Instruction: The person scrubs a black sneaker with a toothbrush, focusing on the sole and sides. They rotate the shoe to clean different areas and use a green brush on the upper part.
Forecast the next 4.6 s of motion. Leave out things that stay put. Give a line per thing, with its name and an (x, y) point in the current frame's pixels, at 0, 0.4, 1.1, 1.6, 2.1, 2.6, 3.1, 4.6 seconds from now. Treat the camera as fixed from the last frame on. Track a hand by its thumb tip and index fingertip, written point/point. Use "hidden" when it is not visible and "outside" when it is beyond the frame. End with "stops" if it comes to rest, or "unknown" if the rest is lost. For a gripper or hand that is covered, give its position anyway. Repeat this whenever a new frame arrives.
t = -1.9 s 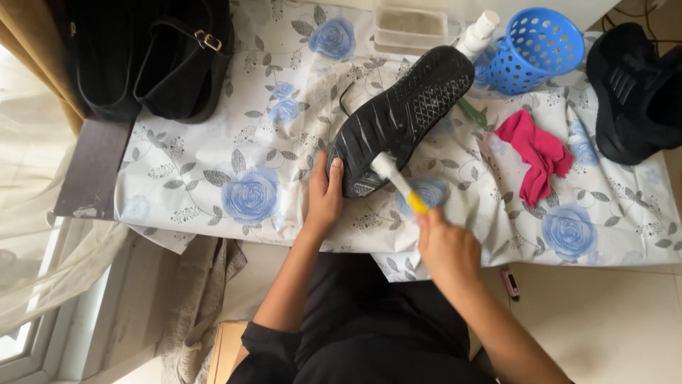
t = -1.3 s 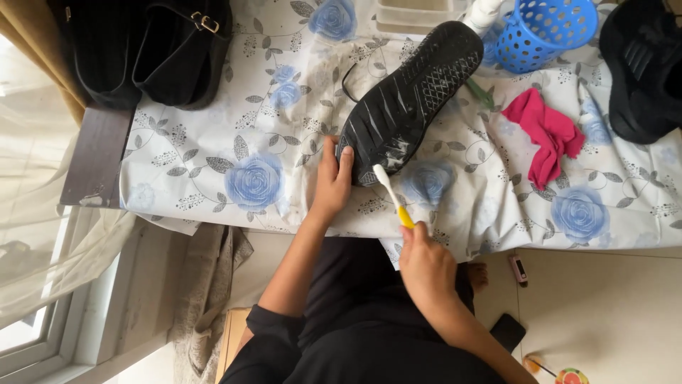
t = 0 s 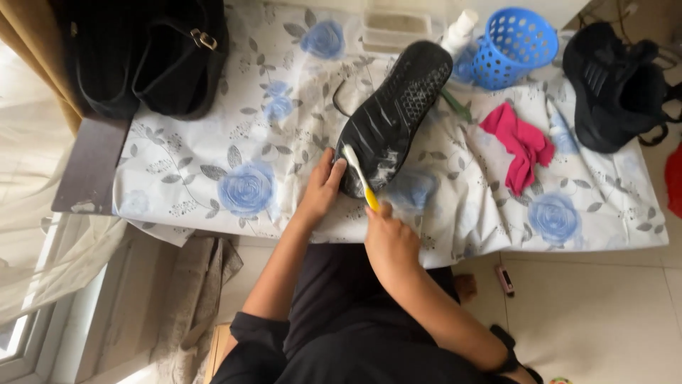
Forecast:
black lace-up sneaker: (393, 117) (397, 121) (402, 122) (401, 121) (399, 117) (401, 126) stops
yellow and white toothbrush: (367, 188) (376, 195) (377, 167) (386, 189) (387, 206) (428, 141) (379, 172) (407, 204)
left hand: (341, 161)/(344, 163) (345, 165)/(342, 164) (354, 165)/(344, 167) (353, 162)/(344, 167) (350, 154)/(340, 166) (354, 162)/(343, 165) stops
right hand: (364, 209)/(381, 219) (380, 219)/(397, 224) (377, 189)/(393, 196) (389, 210)/(402, 219) (391, 227)/(407, 227) (427, 162)/(439, 172) (384, 191)/(399, 192) (413, 218)/(426, 221)

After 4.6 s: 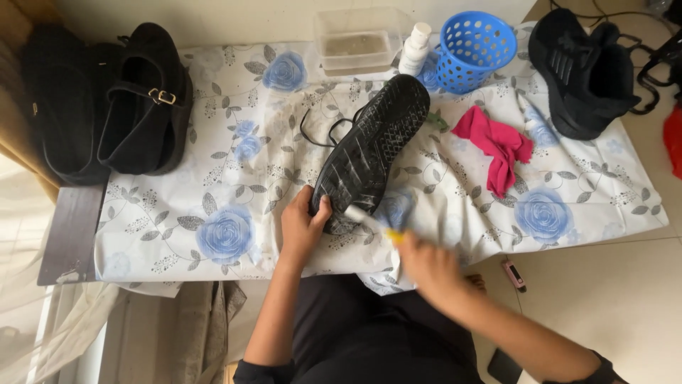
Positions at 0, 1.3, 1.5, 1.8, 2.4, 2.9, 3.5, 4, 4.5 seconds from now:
yellow and white toothbrush: (388, 231) (383, 208) (374, 200) (374, 223) (361, 205) (365, 225) (389, 248) (384, 228) (384, 231)
right hand: (396, 246)/(409, 247) (384, 229)/(400, 234) (375, 221)/(392, 226) (375, 242)/(392, 246) (362, 226)/(376, 232) (370, 245)/(384, 247) (394, 265)/(410, 272) (406, 235)/(413, 244) (417, 232)/(417, 242)

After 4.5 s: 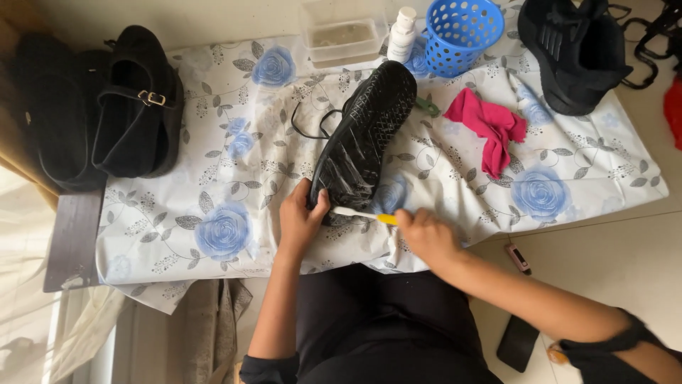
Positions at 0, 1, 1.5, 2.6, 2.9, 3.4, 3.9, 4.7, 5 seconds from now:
black lace-up sneaker: (363, 141) (363, 142) (364, 143) (360, 140) (360, 141) (361, 141) (362, 140) (356, 135) (349, 131)
yellow and white toothbrush: (377, 217) (417, 203) (393, 200) (380, 189) (362, 165) (378, 178) (379, 191) (374, 183) (363, 151)
left hand: (325, 193)/(314, 201) (324, 193)/(313, 202) (328, 193)/(315, 201) (325, 191)/(312, 199) (325, 193)/(311, 200) (327, 193)/(314, 199) (329, 192)/(315, 200) (320, 189)/(305, 175) (357, 188)/(309, 149)
right hand: (410, 215)/(411, 225) (431, 218)/(443, 212) (403, 212)/(417, 208) (381, 211)/(398, 217) (363, 186)/(380, 191) (377, 199)/(392, 207) (380, 214)/(396, 218) (377, 208)/(391, 206) (366, 170)/(382, 174)

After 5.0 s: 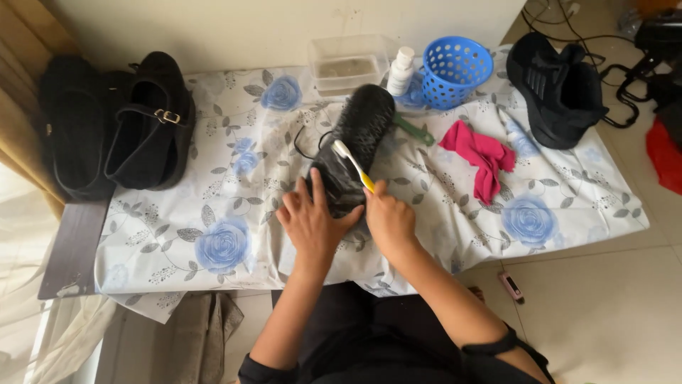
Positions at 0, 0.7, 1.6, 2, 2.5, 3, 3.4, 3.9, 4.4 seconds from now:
black lace-up sneaker: (351, 156) (346, 159) (348, 159) (348, 163) (357, 177) (353, 170) (346, 165) stops
yellow and white toothbrush: (362, 175) (384, 201) (376, 173) (368, 176) (367, 66) (367, 69) (387, 65) (398, 136) (370, 167)
left hand: (356, 209)/(313, 171) (353, 223)/(308, 175) (346, 212)/(296, 166) (363, 224)/(313, 169) (354, 206)/(348, 181) (347, 203)/(340, 174) (363, 227)/(308, 172) stops
right hand: (365, 192)/(380, 197) (402, 225)/(407, 223) (395, 197)/(398, 184) (389, 198)/(391, 189) (380, 83)/(389, 80) (376, 71)/(385, 75) (397, 82)/(399, 85) (410, 156)/(418, 156) (381, 186)/(391, 185)

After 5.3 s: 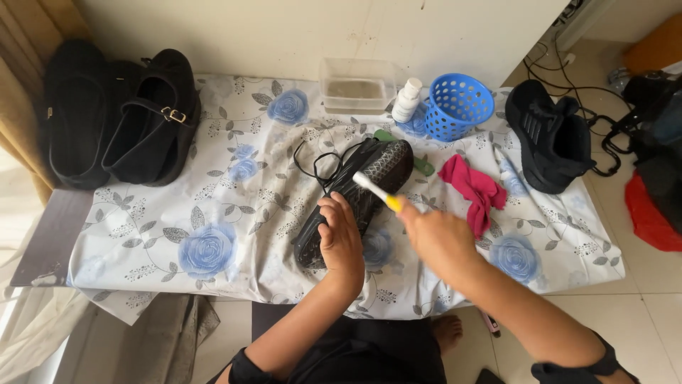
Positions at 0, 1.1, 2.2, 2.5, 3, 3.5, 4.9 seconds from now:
black lace-up sneaker: (355, 199) (341, 185) (334, 182) (340, 184) (336, 182) (339, 186) (337, 188)
yellow and white toothbrush: (388, 198) (380, 197) (382, 167) (359, 202) (352, 180) (354, 207) (363, 237)
left hand: (340, 221)/(335, 197) (348, 247)/(297, 184) (352, 244)/(293, 189) (350, 247)/(296, 188) (345, 247)/(294, 188) (331, 227)/(290, 187) (348, 238)/(296, 191)
right hand: (398, 218)/(400, 210) (387, 215)/(384, 203) (387, 191)/(393, 173) (364, 230)/(368, 208) (360, 203)/(361, 180) (359, 235)/(362, 210) (372, 265)/(372, 238)

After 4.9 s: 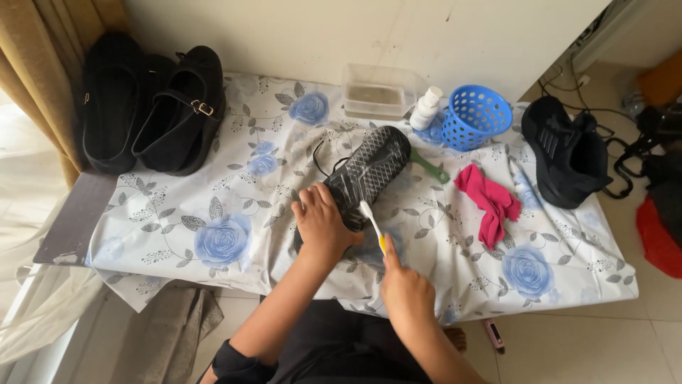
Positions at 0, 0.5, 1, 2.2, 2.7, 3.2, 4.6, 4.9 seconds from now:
black lace-up sneaker: (356, 187) (357, 190) (358, 190) (355, 188) (354, 187) (354, 184) (342, 184) (342, 184)
yellow and white toothbrush: (379, 236) (381, 212) (380, 182) (368, 192) (401, 183) (404, 166) (382, 177) (382, 152)
left hand: (363, 237)/(316, 187) (356, 242)/(320, 185) (361, 242)/(321, 188) (364, 249)/(317, 190) (362, 249)/(316, 188) (360, 249)/(314, 188) (357, 231)/(302, 194) (361, 227)/(304, 195)
right hand: (387, 264)/(389, 238) (383, 241)/(384, 214) (379, 210)/(384, 185) (374, 227)/(375, 196) (399, 215)/(405, 187) (399, 192)/(405, 168) (376, 207)/(382, 179) (374, 179)/(380, 152)

